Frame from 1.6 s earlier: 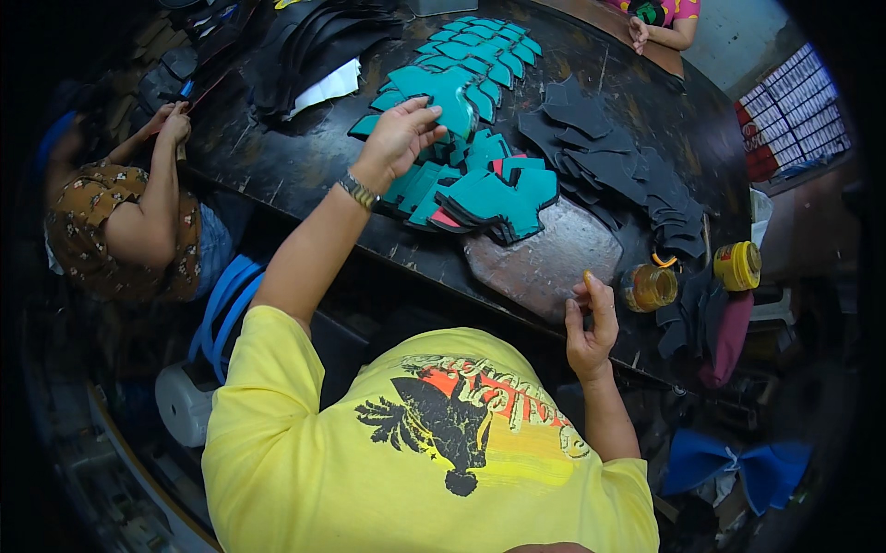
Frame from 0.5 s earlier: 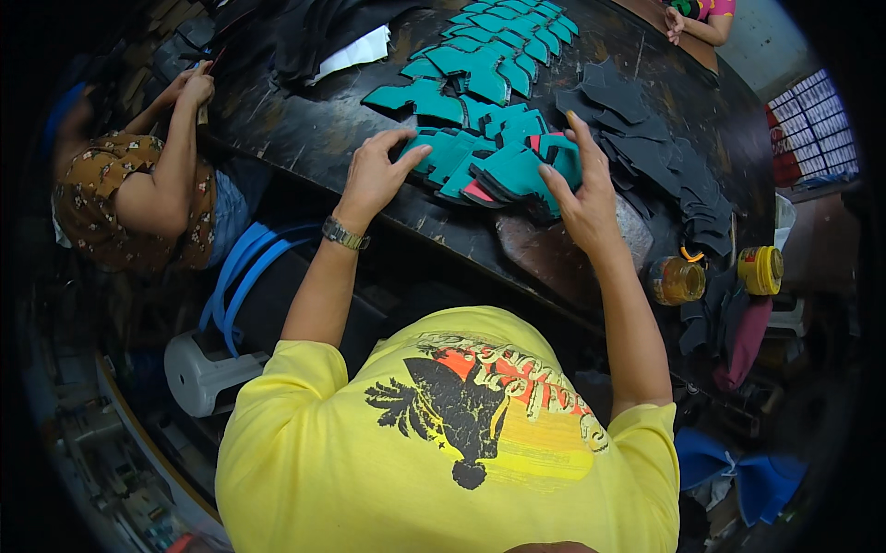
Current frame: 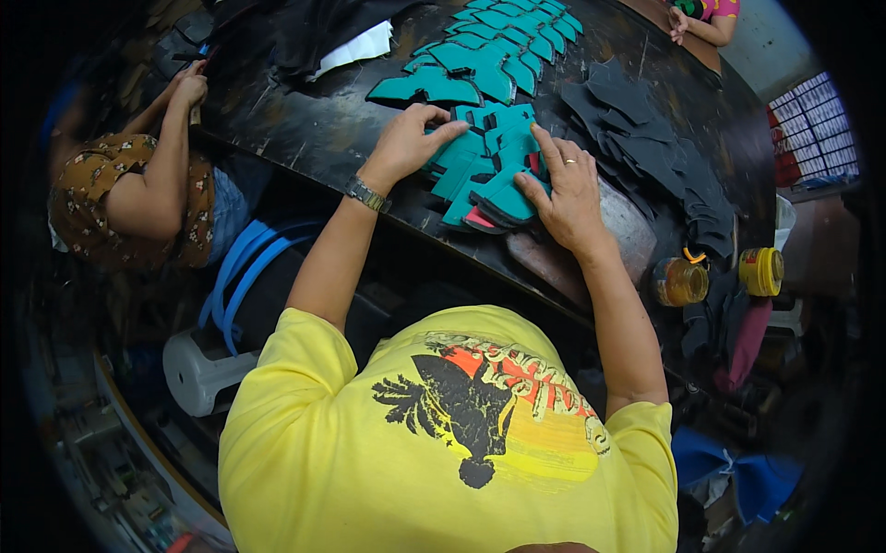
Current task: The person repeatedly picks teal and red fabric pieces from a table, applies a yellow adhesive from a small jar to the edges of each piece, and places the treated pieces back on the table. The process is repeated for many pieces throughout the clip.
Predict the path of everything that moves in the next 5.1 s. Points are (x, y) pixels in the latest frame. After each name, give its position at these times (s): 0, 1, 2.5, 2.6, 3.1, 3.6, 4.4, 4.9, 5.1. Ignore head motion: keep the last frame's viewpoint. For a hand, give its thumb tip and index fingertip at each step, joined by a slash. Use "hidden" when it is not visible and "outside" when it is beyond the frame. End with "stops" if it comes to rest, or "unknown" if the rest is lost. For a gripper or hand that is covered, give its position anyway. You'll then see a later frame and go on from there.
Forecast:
stack of teal and red fabric pieces: (491, 166) (496, 192) (504, 221) (528, 224) (580, 212) (581, 211) (579, 213) (577, 214) (602, 208)
teal fabric piece with black edging: (473, 68) (473, 68) (473, 68) (473, 68) (473, 68) (473, 68) (489, 68) stops
left hand: (460, 127)/(443, 116) (477, 182)/(445, 128) (481, 198)/(496, 185) (512, 207)/(529, 197) (564, 173)/(537, 153) (457, 97)/(442, 44) (460, 79)/(449, 31) (534, 143)/(536, 99) (601, 255)/(609, 201)
right hand: (517, 180)/(536, 129) (554, 188)/(563, 157) (535, 270)/(556, 211) (549, 269)/(583, 212) (617, 267)/(631, 212) (613, 268)/(627, 213) (611, 271)/(624, 212) (611, 269)/(633, 213) (616, 265)/(644, 218)

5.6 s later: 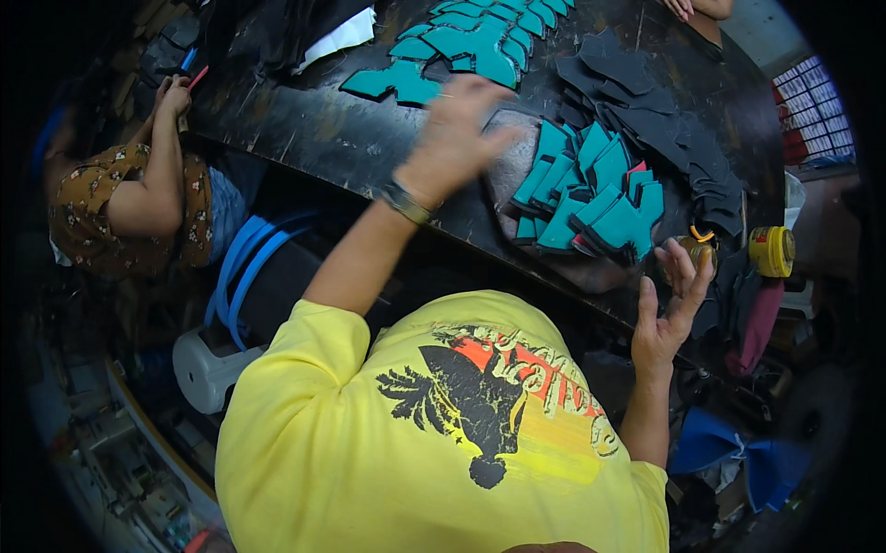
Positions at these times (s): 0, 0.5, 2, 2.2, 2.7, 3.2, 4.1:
teal fabric piece with black edging: (479, 46) (479, 46) (469, 40) (469, 31) (473, 26) (476, 52) (476, 52)
teal fabric piece with black edging: (397, 80) (402, 81) (403, 82) (402, 78) (445, 73) stops
teal fabric piece with black edging: (626, 218) (626, 218) hidden hidden hidden hidden (646, 209)
left hand: (518, 141)/(504, 102) (390, 101)/(388, 63) (385, 95)/(352, 73) (385, 83)/(363, 62) (423, 71)/(395, 44) (421, 62)/(394, 28) (639, 238)/(640, 177)
right hand: (644, 282)/(702, 248) (629, 283)/(686, 243) (492, 68)/(450, 35) (500, 62)/(468, 15) (505, 60)/(479, 7) (508, 70)/(489, 4) (693, 249)/(693, 250)

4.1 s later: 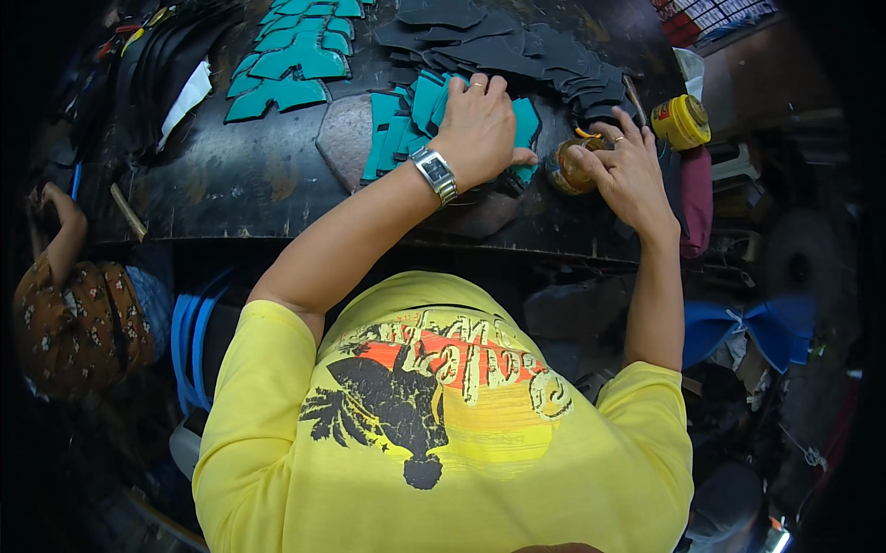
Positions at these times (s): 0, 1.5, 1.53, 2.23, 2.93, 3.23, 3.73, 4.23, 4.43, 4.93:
teal fabric piece with black edging: (515, 131) (501, 152) (501, 152) (492, 166) (488, 163) (487, 162) (490, 162) (467, 124) (470, 134) (473, 148)
left hand: (522, 162)/(500, 104) (505, 174)/(505, 116) (505, 175)/(506, 119) (505, 155)/(515, 123) (495, 139)/(510, 99) (488, 133)/(512, 100) (488, 135)/(514, 111) (491, 160)/(494, 128) (501, 173)/(503, 146) (509, 197)/(511, 167)
right hand: (582, 149)/(586, 151) (589, 155)/(624, 102) (584, 158)/(622, 104) (556, 135)/(585, 79) (555, 162)/(550, 120) (534, 182)/(524, 148) (531, 206)/(534, 179) (631, 169)/(626, 138) (613, 171)/(639, 127) (538, 138)/(582, 67)

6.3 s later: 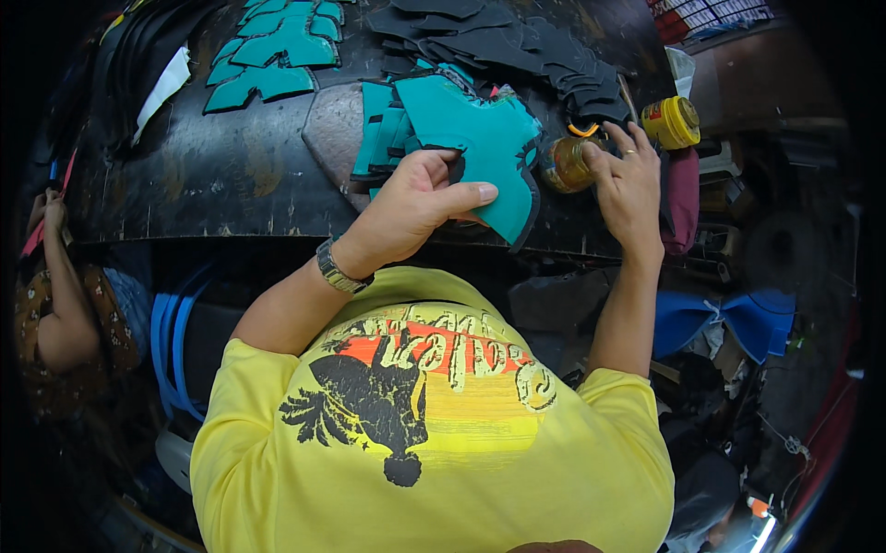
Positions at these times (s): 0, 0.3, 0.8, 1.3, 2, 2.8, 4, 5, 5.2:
teal fabric piece with black edging: (480, 141) (475, 135) (487, 136) (483, 135) (450, 110) (273, 74) stops
teal fabric piece with black edging: hidden hidden hidden hidden hidden (485, 179) (511, 182) (509, 211) (508, 209)
left hand: (493, 182)/(502, 158) (490, 176)/(499, 160) (504, 180)/(514, 161) (494, 172)/(511, 148) (455, 129)/(474, 125) (283, 88)/(270, 113) (532, 168)/(531, 153) (530, 180)/(544, 158) (529, 173)/(543, 152)
right hand: (585, 149)/(589, 147) (646, 141)/(649, 117) (576, 199)/(574, 146) (539, 198)/(521, 156) (520, 229)/(490, 226) (543, 222)/(540, 193) (610, 176)/(614, 156) (564, 213)/(560, 182) (554, 218)/(542, 195)

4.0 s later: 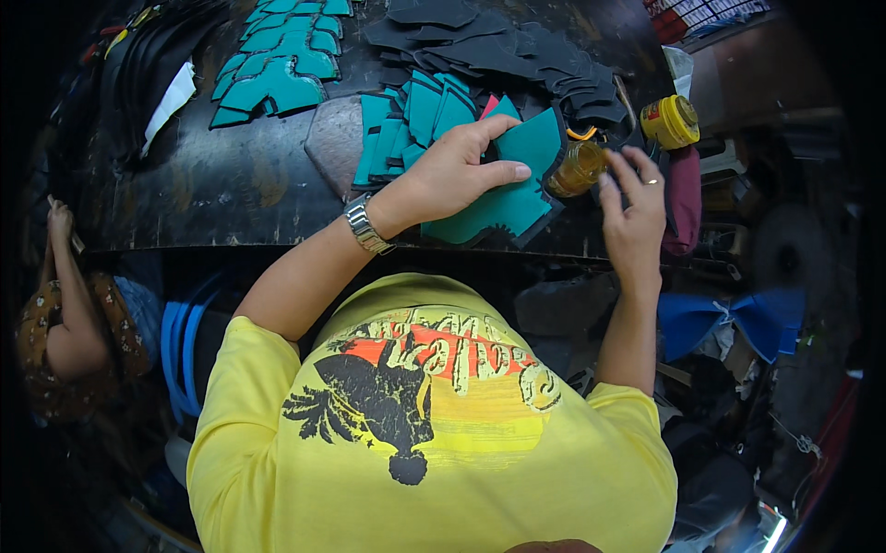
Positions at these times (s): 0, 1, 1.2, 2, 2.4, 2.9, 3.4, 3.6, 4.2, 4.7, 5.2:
teal fabric piece with black edging: (507, 187) (503, 215) (503, 213) (498, 208) (479, 182) (420, 224) (453, 171) (453, 173) (468, 181) (450, 154) (295, 137)
left hand: (528, 172)/(527, 157) (524, 183)/(540, 162) (523, 177)/(538, 156) (521, 170)/(535, 151) (486, 158)/(488, 126) (430, 259)/(443, 233) (471, 202)/(485, 207) (466, 203)/(487, 198) (463, 185)/(491, 197) (452, 157)/(479, 160) (290, 158)/(295, 140)
right hand: (608, 177)/(611, 158) (562, 216)/(555, 185) (552, 222)/(537, 199) (546, 216)/(526, 195) (606, 203)/(598, 182) (612, 182)/(598, 162) (538, 215)/(528, 158) (523, 217)/(512, 157) (515, 240)/(502, 212) (510, 250)/(476, 247) (596, 211)/(647, 185)

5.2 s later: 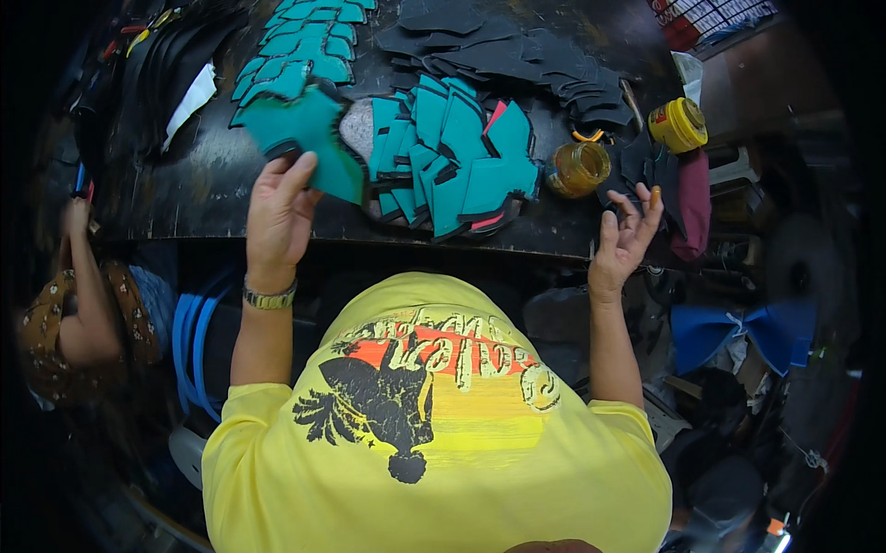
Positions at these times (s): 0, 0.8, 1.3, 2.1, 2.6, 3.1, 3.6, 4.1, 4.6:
teal fabric piece with black edging: (307, 135) outside outside hidden hidden hidden hidden hidden hidden
teal fabric piece with black edging: (501, 166) (501, 166) (501, 166) (501, 166) (510, 168) (541, 149) (539, 204) (526, 199) (502, 172)
left hand: (302, 156)/(308, 139) outside outside (499, 158)/(488, 110) (516, 184)/(515, 120) (539, 171)/(553, 114) (555, 198)/(572, 160) (540, 176)/(558, 150) (505, 145)/(525, 133)
right hand: (603, 213)/(654, 188) (581, 228)/(624, 200) (577, 245)/(623, 215) (652, 208)/(631, 178) (572, 159)/(589, 162) (606, 219)/(601, 193) (606, 193)/(599, 137) (581, 218)/(571, 182) (577, 221)/(571, 206)

